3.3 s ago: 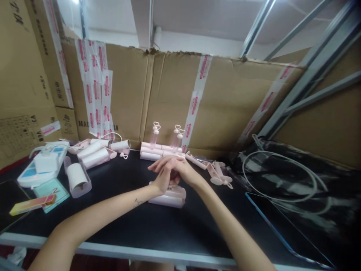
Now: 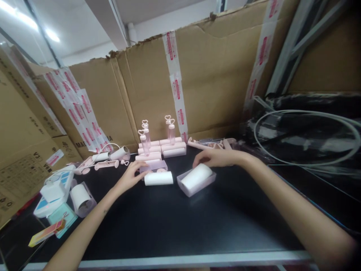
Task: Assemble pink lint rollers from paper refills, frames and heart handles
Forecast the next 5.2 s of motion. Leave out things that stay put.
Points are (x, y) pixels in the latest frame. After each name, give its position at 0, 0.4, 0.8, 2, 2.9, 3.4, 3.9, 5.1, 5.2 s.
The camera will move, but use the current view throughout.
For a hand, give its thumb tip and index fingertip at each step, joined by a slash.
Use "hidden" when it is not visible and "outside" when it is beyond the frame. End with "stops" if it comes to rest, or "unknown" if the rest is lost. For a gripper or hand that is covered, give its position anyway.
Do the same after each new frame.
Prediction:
white paper refill roll: (159, 178) (164, 188) (181, 184) (178, 184) (178, 185) (178, 185) (175, 186) (170, 197) (171, 197)
translucent purple roller cover: (153, 166) (153, 175) (157, 181) (153, 177) stops
white paper refill roll: (196, 178) (208, 173) stops
translucent purple roller cover: (197, 185) (215, 179) stops
round pink end cap: hidden (186, 200) (186, 200) (186, 200) (186, 200) (186, 200) (186, 200) (171, 186) (172, 186)
round pink end cap: hidden (151, 182) (151, 182) (169, 190) (169, 192) (169, 192) hidden hidden hidden
left hand: (184, 168)/(186, 163) (180, 168)/(182, 167) (182, 170)/(183, 171) (210, 212)/(196, 178) (204, 203)/(197, 178) (204, 203)/(197, 178) (205, 201)/(196, 176) (207, 204)/(205, 179) (207, 204)/(205, 180)
right hand: (237, 164)/(230, 166) (207, 183)/(202, 167) (214, 179)/(210, 163) (205, 187)/(204, 169) (202, 185)/(196, 169) (202, 183)/(196, 168) (201, 185)/(193, 170) (204, 187)/(191, 181) (204, 187)/(191, 180)

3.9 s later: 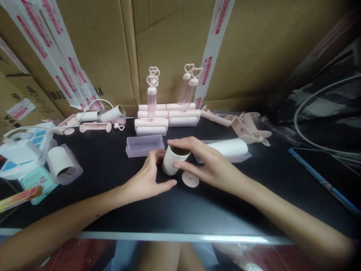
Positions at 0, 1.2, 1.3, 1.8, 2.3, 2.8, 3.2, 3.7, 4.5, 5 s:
white paper refill roll: (175, 159) (168, 171) (169, 171) (168, 169) (162, 160) (151, 153) (155, 157) (162, 164) (154, 163) (158, 179)
round pink end cap: (191, 179) (172, 161) (172, 161) (171, 163) (157, 151) (135, 135) (140, 136) (153, 143) hidden hidden
pink roller frame: (216, 117) (216, 117) (216, 117) (216, 117) (201, 110) (222, 101) (182, 161) (178, 165) (170, 163) (173, 181)
left hand: (212, 179)/(204, 148) (217, 185)/(214, 154) (217, 185)/(215, 154) (208, 183)/(204, 149) (203, 179)/(187, 142) (213, 173)/(178, 127) (216, 173)/(186, 130) (225, 187)/(197, 138) (199, 179)/(205, 137) (189, 194)/(206, 156)
right hand: (214, 163)/(205, 142) (222, 167)/(204, 158) (222, 168)/(205, 157) (240, 160)/(225, 146) (259, 112)/(260, 108) (292, 79)/(274, 80) (230, 137)/(215, 141) (220, 144)/(207, 146) (217, 158)/(209, 143) (218, 173)/(215, 173)

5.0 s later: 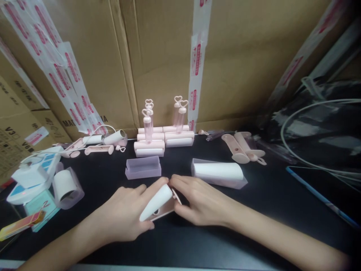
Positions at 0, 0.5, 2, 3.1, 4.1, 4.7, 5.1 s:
white paper refill roll: (156, 202) (159, 208) (171, 194) (160, 204) (168, 201) (168, 205) (168, 206)
translucent purple roller cover: (143, 167) (143, 167) (170, 201) (163, 209) (167, 206) (167, 212) (168, 213)
pink roller frame: (170, 205) (173, 211) (168, 178) (160, 193) (169, 189) (170, 194) (169, 194)
translucent pink handle tube: (214, 135) (214, 135) (214, 135) (214, 135) (202, 128) (169, 188) (166, 192)
left hand: (185, 219)/(201, 178) (189, 227)/(205, 186) (199, 204)/(196, 176) (196, 208)/(193, 182) (203, 208)/(206, 182) (203, 209)/(203, 185) (202, 209)/(202, 183)
right hand: (213, 196)/(210, 195) (216, 200)/(220, 202) (214, 183)/(208, 175) (208, 197)/(207, 193) (240, 129)/(242, 125) (214, 184)/(215, 181) (212, 183)/(209, 184)

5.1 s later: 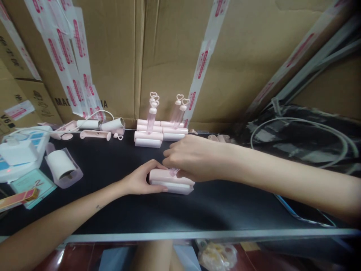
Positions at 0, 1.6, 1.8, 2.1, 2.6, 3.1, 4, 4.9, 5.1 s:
white paper refill roll: (171, 186) (171, 177) (173, 178) (173, 182) (170, 186) (169, 189) (168, 185) (179, 131) (176, 132)
translucent purple roller cover: (174, 190) (171, 181) (173, 183) (173, 186) (170, 190) (170, 193) (168, 189) (177, 135) (174, 135)
pink roller frame: (170, 177) (179, 170) (183, 172) (183, 175) (177, 180) (174, 183) (177, 178) (183, 123) (180, 124)
translucent pink handle tube: (174, 172) (179, 153) (182, 150) (180, 152) (178, 159) (177, 158) (177, 156) (185, 107) (182, 109)
pink heart handle cap: hidden (195, 119) (194, 120) (193, 113) (180, 142) (182, 142) (180, 137) (187, 86) (185, 89)
left hand: (203, 187)/(202, 167) (223, 176)/(217, 138) (248, 169)/(234, 148) (245, 153)/(224, 160) (240, 158)/(228, 161) (235, 156)/(222, 159) (231, 160)/(230, 141) (203, 166)/(200, 162) (184, 144)/(168, 129)
right hand: (216, 165)/(212, 167) (241, 121)/(239, 118) (236, 126)/(234, 122) (233, 118)/(237, 121) (226, 151)/(228, 140) (223, 143)/(219, 147) (215, 141)/(224, 148) (228, 101)/(225, 108) (228, 100)/(221, 101)

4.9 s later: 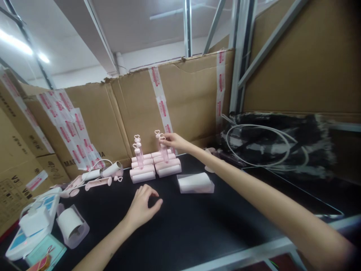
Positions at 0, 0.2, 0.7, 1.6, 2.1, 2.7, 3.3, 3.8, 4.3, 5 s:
white paper refill roll: (195, 181) (195, 181) (195, 190) (182, 175) (190, 192) (183, 185) (179, 190) (180, 202) stops
translucent purple roller cover: (196, 188) (196, 188) (198, 197) (159, 192) (169, 190) (145, 192) (140, 203) (140, 199) stops
pink roller frame: (168, 164) (166, 165) (175, 168) stops
translucent pink handle tube: (165, 154) (164, 155) (175, 158) stops
pink heart handle cap: (162, 141) (162, 142) (173, 145) stops
round pink end cap: hidden hidden hidden (160, 197) (168, 202) (168, 202) (168, 202) (165, 200) (158, 166) (176, 184)
round pink end cap: hidden hidden hidden (159, 192) (182, 201) (182, 201) hidden hidden hidden hidden
left hand: (196, 196)/(194, 193) (178, 179)/(163, 169) (179, 179)/(163, 169) (185, 195)/(181, 181) (185, 194)/(196, 193) (169, 197)/(164, 177) (163, 207)/(161, 190) (201, 200)/(207, 191) (201, 165)/(201, 160) (200, 181)/(194, 169)
right hand: (195, 139)/(198, 142) (196, 137)/(195, 137) (241, 191)/(231, 174) (219, 170)/(217, 163) (216, 188)/(209, 176) (209, 178)/(204, 166) (206, 182)/(201, 172) (213, 201)/(203, 173) (213, 178)/(209, 159) (211, 186)/(203, 174)

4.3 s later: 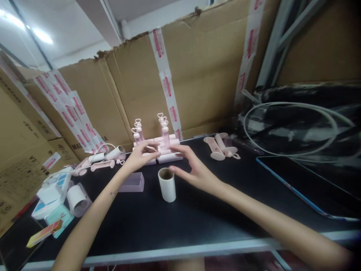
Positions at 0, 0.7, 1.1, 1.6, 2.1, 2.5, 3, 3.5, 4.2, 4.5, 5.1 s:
white paper refill roll: (168, 185) (169, 186) (167, 192) (165, 196) (164, 192) (177, 202) (161, 185) (156, 188) (163, 195) (160, 194) (168, 195)
round pink end cap: (151, 152) (165, 171) (165, 182) (164, 184) (162, 180) (175, 200) (147, 175) (146, 175) (160, 179) (160, 182) hidden
pink roller frame: (214, 148) (214, 148) (214, 148) (214, 148) (214, 148) (208, 149) (203, 150) (188, 193) (177, 192) (175, 193) (180, 200)
left hand: (196, 152)/(198, 146) (190, 168)/(188, 156) (191, 168)/(203, 169) (192, 171)/(203, 173) (193, 171)/(205, 178) (213, 204)/(216, 195) (181, 166)/(197, 174) (181, 165)/(194, 174) (190, 167)/(200, 174) (193, 170)/(195, 183) (205, 195)/(198, 184)
right hand: (207, 166)/(205, 146) (203, 174)/(195, 162) (200, 181)/(191, 172) (200, 182)/(189, 174) (211, 154)/(203, 146) (248, 137)/(251, 138) (239, 145)/(235, 142) (206, 158)/(210, 162) (202, 178)/(200, 168) (206, 182)/(190, 173) (207, 187)/(199, 177)

